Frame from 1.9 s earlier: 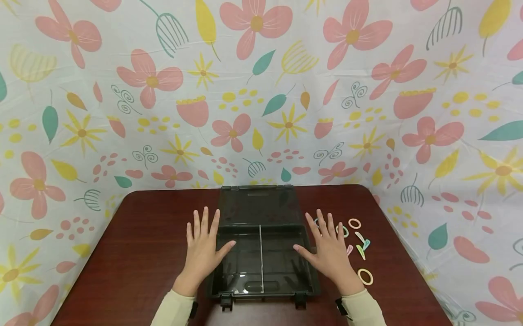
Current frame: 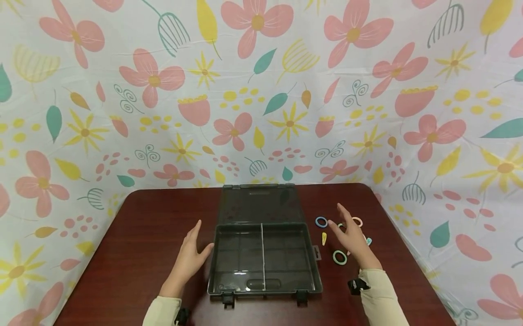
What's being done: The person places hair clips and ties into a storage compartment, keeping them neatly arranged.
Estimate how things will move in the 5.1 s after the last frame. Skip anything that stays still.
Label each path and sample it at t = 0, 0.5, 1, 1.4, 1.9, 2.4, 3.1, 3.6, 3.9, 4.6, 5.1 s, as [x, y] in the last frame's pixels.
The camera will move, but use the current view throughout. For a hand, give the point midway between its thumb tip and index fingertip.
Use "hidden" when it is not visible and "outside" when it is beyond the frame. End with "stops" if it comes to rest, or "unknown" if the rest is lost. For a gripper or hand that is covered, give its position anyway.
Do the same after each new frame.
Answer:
blue hair tie: [321, 222] [321, 222] [321, 222] [321, 222] [321, 222] [320, 222] [322, 224] [324, 223] [325, 221] [318, 210] [303, 207]
left hand: [215, 233] [216, 238] [218, 243] [220, 246] [222, 251] stops
right hand: [342, 212] [342, 214] [337, 215] [335, 215] [333, 218] [331, 221] [333, 222] [336, 219] [337, 217] [331, 206] [315, 205]

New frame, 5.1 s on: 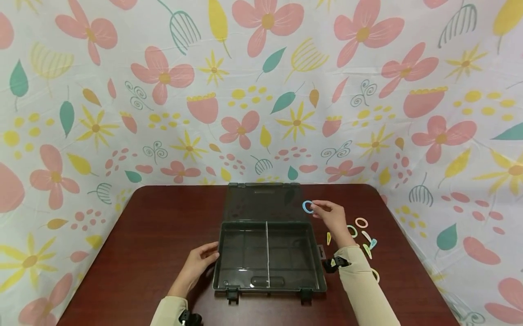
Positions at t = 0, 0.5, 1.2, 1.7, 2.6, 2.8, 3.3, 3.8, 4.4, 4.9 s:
blue hair tie: [309, 206] [286, 211] [257, 219] [239, 222] [229, 232] stops
right hand: [321, 204] [299, 209] [270, 217] [253, 220] [241, 230] [242, 231] [243, 232] [242, 232] [244, 230] [249, 218]

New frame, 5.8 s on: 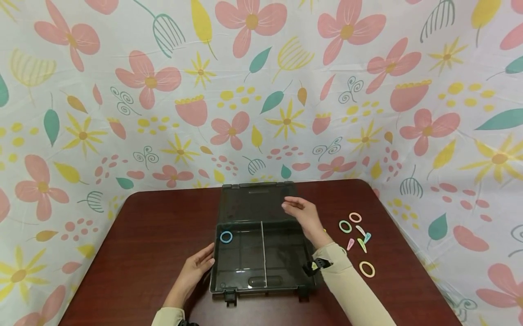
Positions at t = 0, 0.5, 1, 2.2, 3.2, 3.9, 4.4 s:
mint green hair tie: [340, 253] [340, 253] [340, 253] [340, 253] [341, 253] [331, 236] [307, 223]
right hand: [292, 202] [328, 214] [349, 233] [350, 250] [351, 248] [339, 230] [314, 218]

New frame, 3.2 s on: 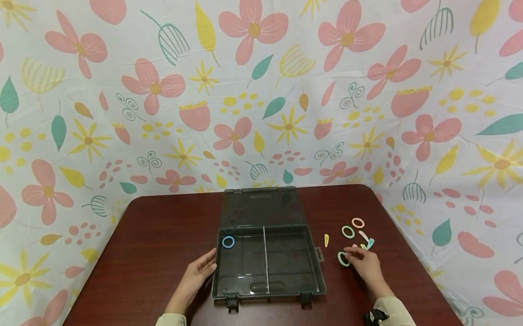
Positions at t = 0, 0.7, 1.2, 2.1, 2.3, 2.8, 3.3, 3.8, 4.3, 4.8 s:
mint green hair tie: [343, 258] [333, 241] [309, 228] [264, 221] [254, 222] [236, 231] [232, 237] stops
right hand: [354, 253] [342, 235] [316, 223] [272, 215] [263, 216] [246, 224] [243, 231] stops

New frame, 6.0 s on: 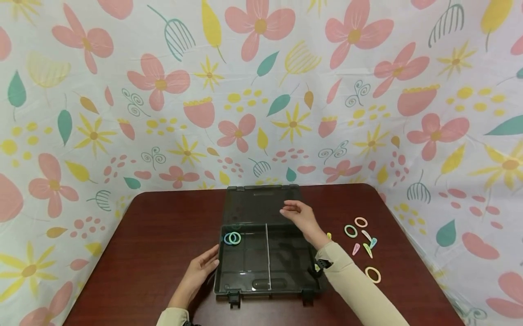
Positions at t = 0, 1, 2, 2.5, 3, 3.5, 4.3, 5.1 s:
light green hair tie: [351, 231] [351, 231] [351, 231] [349, 230] [348, 230] [345, 231] [331, 219] [301, 211]
right hand: [291, 207] [353, 212] [361, 227] [359, 229] [359, 232] [359, 230] [345, 217] [314, 211]

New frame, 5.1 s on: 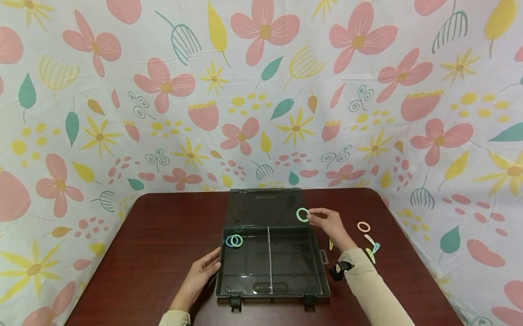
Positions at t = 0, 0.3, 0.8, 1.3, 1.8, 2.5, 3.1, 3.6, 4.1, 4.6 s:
light green hair tie: [303, 215] [292, 214] [271, 220] [254, 228] [244, 232] [242, 235] [242, 237] stops
right hand: [317, 214] [306, 214] [284, 218] [266, 224] [257, 229] [255, 233] [254, 235] [253, 236] [255, 235] [258, 229]

